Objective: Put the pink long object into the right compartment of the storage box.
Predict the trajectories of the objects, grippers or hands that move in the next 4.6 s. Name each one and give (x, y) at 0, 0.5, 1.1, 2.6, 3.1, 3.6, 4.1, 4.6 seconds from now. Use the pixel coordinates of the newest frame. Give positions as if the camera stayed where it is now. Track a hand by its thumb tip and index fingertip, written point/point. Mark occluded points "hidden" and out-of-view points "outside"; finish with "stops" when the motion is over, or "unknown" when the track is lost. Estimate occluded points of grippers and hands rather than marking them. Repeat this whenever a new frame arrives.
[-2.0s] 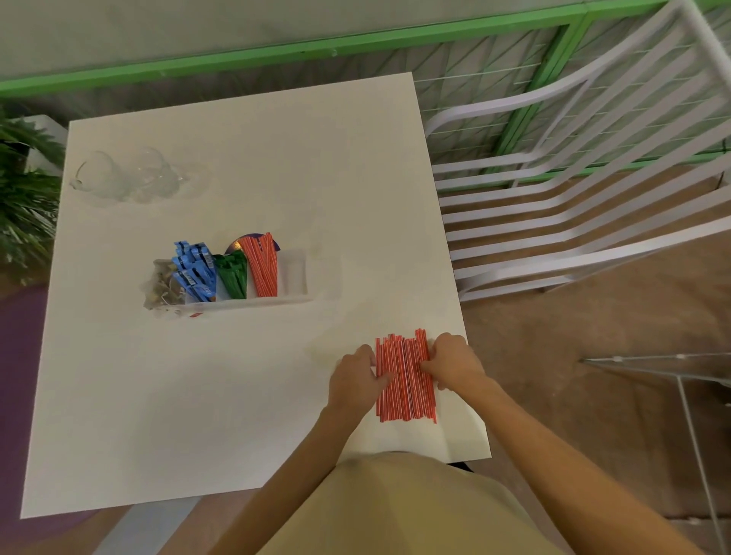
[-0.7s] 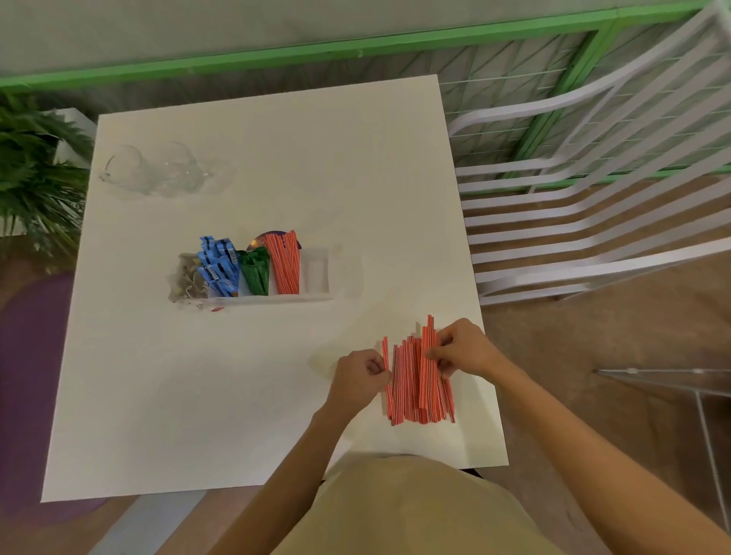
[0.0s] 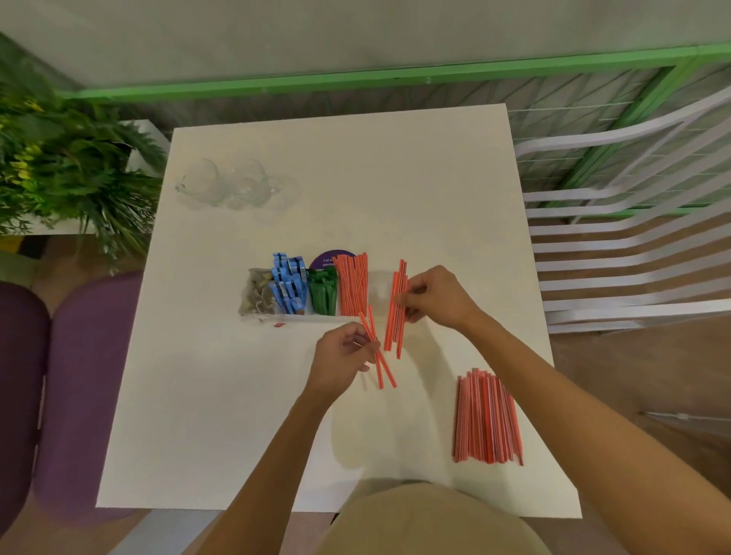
bunch of pink straws: (397, 307) (350, 268) (356, 284) hidden hidden hidden hidden hidden
bunch of pink straws: (377, 349) (335, 343) (328, 354) (352, 337) (357, 273) (359, 286) hidden hidden
left hand: (376, 344)/(373, 343) (334, 339)/(333, 337) (330, 349)/(327, 348) (353, 332)/(355, 325) (352, 340)/(358, 334) (346, 353)/(355, 346) (359, 370)/(369, 369) (448, 412)/(448, 415)
right hand: (398, 299)/(398, 303) (349, 259)/(352, 264) (356, 280)/(358, 280) (342, 318)/(358, 321) (356, 256)/(363, 262) (361, 281)/(366, 283) (408, 291)/(407, 292) (514, 383)/(528, 403)

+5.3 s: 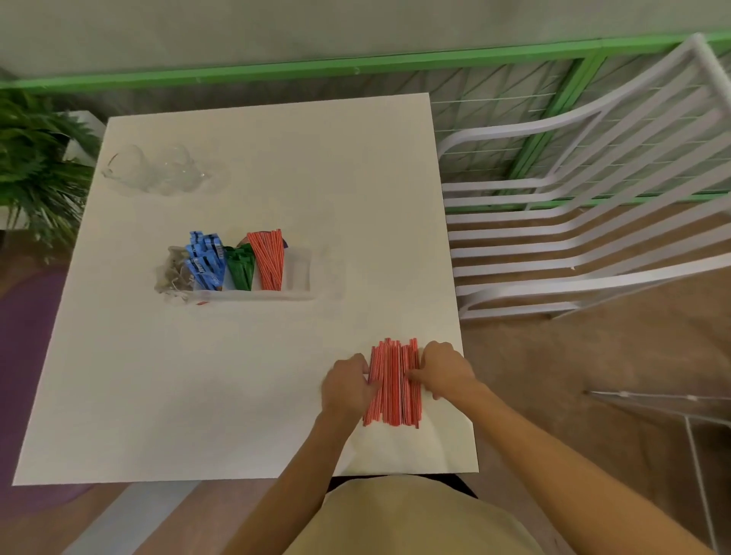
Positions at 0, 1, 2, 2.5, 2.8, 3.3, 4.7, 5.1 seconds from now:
bunch of pink straws: hidden hidden (332, 365) (282, 288) (268, 246) (276, 260) hidden hidden
bunch of pink straws: hidden hidden (321, 369) (266, 325) (251, 300) (244, 309) (265, 254) (265, 260)
left hand: (378, 375)/(368, 374) (367, 382)/(367, 377) (329, 364)/(329, 360) (270, 323)/(271, 316) (255, 299)/(257, 292) (248, 307)/(250, 300) (251, 308)/(258, 313) (251, 316)/(260, 318)
right hand: (408, 370)/(422, 375) (396, 352)/(406, 370) (330, 352)/(331, 357) (283, 279)/(285, 282) (269, 235)/(270, 238) (274, 260)/(277, 263) (262, 239)/(269, 248) (266, 255)/(267, 252)

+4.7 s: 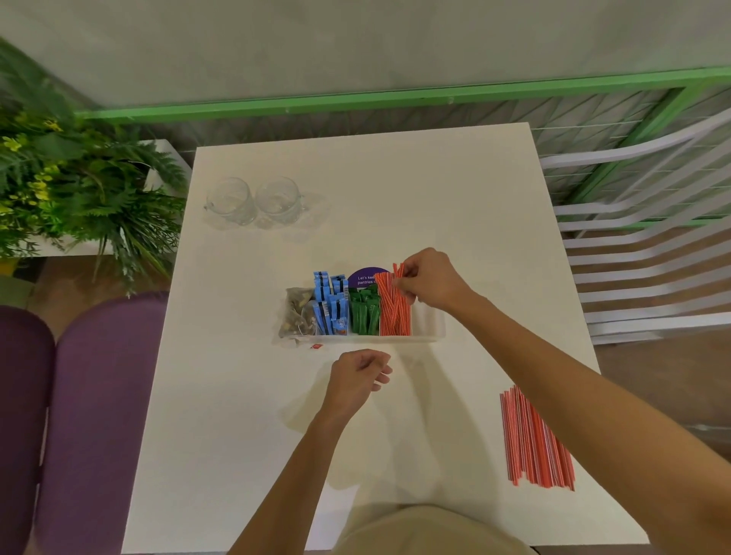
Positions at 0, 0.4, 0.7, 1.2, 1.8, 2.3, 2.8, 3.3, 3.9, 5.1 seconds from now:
bunch of pink straws: hidden hidden hidden hidden hidden hidden (566, 438) (546, 425) (471, 388) (392, 304)
bunch of pink straws: hidden hidden hidden hidden hidden (523, 438) (516, 440) (505, 428) (454, 390) (390, 353)
left hand: (384, 356)/(390, 361) (384, 365)/(392, 367) (392, 376)/(401, 378) (454, 423)/(462, 426) (534, 436)/(511, 424) (523, 430)/(519, 439) (516, 443)/(520, 441) (510, 431)/(507, 423) (458, 392)/(454, 383) (393, 355)/(391, 346)
right hand: (398, 282)/(404, 291) (400, 299)/(400, 295) (430, 287)/(431, 285) (550, 380)/(554, 394) (548, 431)/(572, 430) (569, 437)/(573, 445) (566, 431)/(572, 438) (540, 420)/(554, 428) (469, 386)/(480, 393) (398, 302)/(405, 310)

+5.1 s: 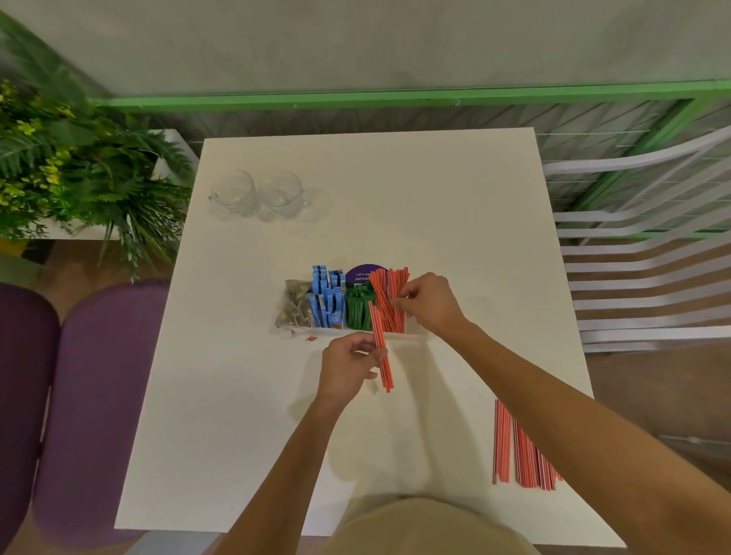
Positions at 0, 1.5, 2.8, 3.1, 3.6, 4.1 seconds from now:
bunch of pink straws: (382, 348) (398, 325) (394, 299) hidden hidden hidden
left hand: (384, 350)/(383, 342) (399, 357)/(400, 351) (372, 328)/(374, 324) (374, 337)/(375, 331) (453, 409)/(454, 410) (515, 433)/(501, 423)
right hand: (393, 299)/(399, 308) (392, 313)/(407, 322) (392, 294)/(397, 290) (443, 291)/(442, 287) (550, 394)/(558, 409) (534, 429)/(553, 442)

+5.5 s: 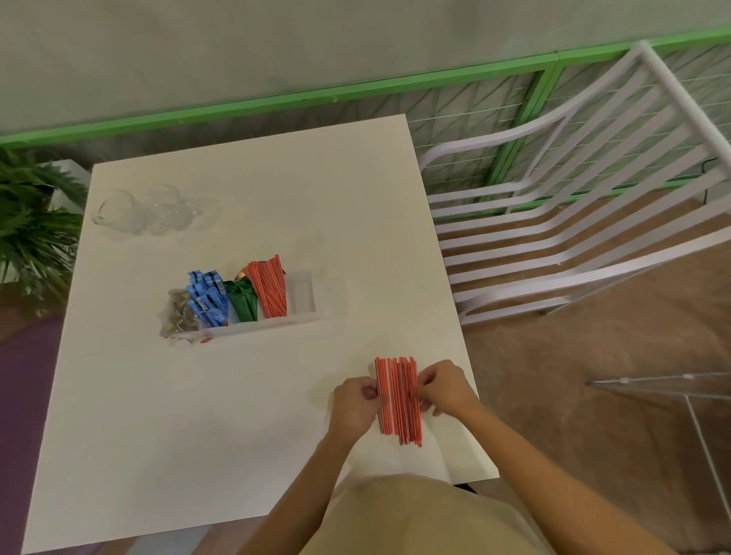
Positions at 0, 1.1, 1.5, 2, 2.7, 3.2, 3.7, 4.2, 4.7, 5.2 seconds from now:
bunch of pink straws: (415, 400) (310, 257) (307, 270) (309, 278) stops
bunch of pink straws: (383, 396) (293, 262) (298, 268) (303, 280) stops
left hand: (389, 396)/(387, 393) (297, 263)/(296, 260) (303, 266)/(300, 268) (292, 273)/(297, 272) (296, 291)/(295, 278) (301, 297)/(303, 285) (372, 400)/(377, 392) (395, 403)/(393, 393) (406, 415)/(402, 406) (400, 410)/(399, 400)
right hand: (419, 391)/(417, 396) (310, 257)/(313, 255) (313, 270)/(315, 274) (314, 270)/(307, 266) (307, 263)/(309, 255) (349, 265)/(348, 270) (414, 376)/(416, 386) (409, 391)/(411, 394) (409, 406)/(409, 401) (410, 404)/(408, 400)

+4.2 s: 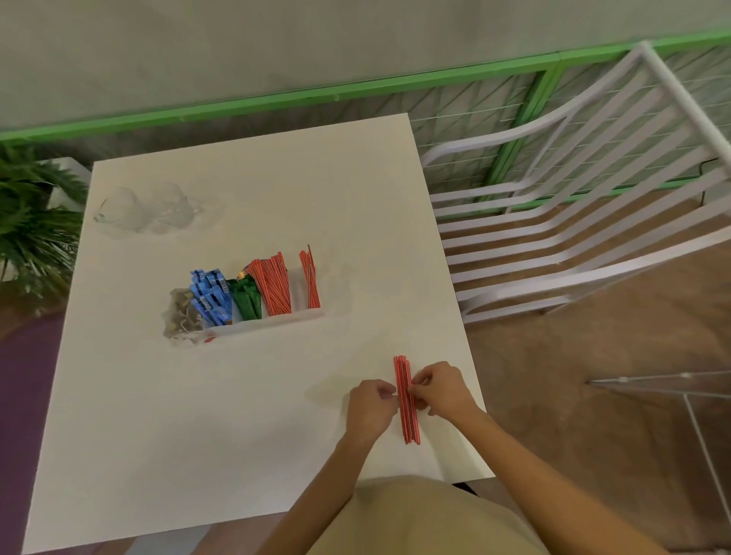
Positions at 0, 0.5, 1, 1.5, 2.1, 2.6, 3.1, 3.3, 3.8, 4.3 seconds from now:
bunch of pink straws: hidden hidden hidden (408, 400) (360, 351) (300, 264) (296, 283) stops
bunch of pink straws: hidden hidden hidden (381, 405) (347, 380) (325, 374) (311, 360) (310, 359) (313, 353) (322, 361)
left hand: (399, 401)/(396, 391) (410, 413)/(405, 405) (404, 408)/(403, 399) (388, 404)/(387, 393) (348, 379)/(348, 369) (329, 373)/(328, 362) (311, 357)/(312, 346) (312, 354)/(312, 345) (316, 351)/(317, 343) (322, 355)/(323, 353)
right hand: (413, 389)/(414, 392) (412, 404)/(413, 399) (413, 402)/(411, 398) (410, 395)/(410, 391) (361, 348)/(359, 341) (302, 265)/(305, 259) (297, 285)/(294, 281) (304, 282)/(301, 270) (312, 352)/(314, 351) (326, 359)/(322, 357)

